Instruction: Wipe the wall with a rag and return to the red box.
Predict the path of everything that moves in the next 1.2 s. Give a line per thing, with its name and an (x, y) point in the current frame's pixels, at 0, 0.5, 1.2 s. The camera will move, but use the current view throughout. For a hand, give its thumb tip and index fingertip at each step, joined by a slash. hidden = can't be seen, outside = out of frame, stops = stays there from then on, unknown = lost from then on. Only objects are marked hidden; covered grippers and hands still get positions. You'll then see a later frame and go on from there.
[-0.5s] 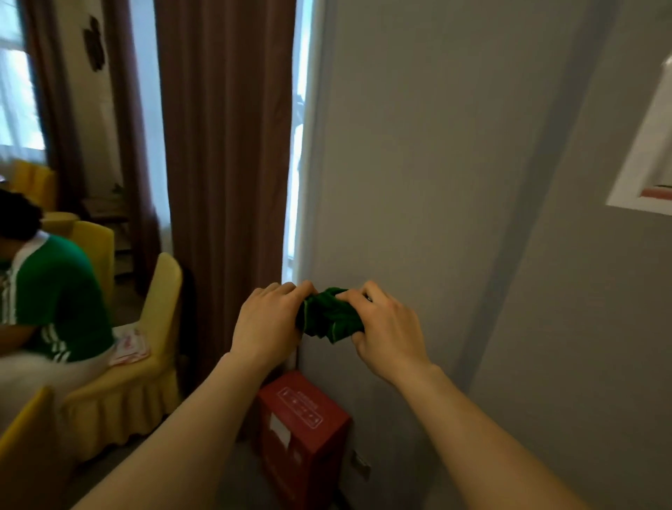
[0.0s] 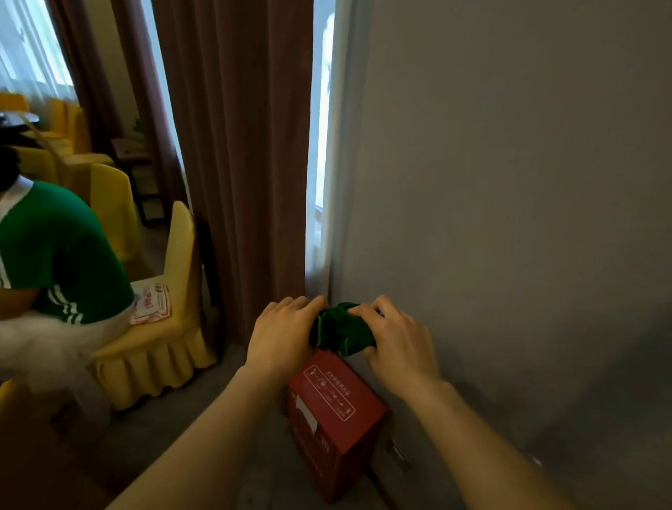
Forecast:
dark green rag: (342, 328) (348, 347) (340, 399)
left hand: (324, 333)/(327, 309) (331, 349)/(337, 335) (326, 406)/(330, 382)
right hand: (368, 350)/(351, 312) (364, 354)/(352, 333) (356, 406)/(344, 390)

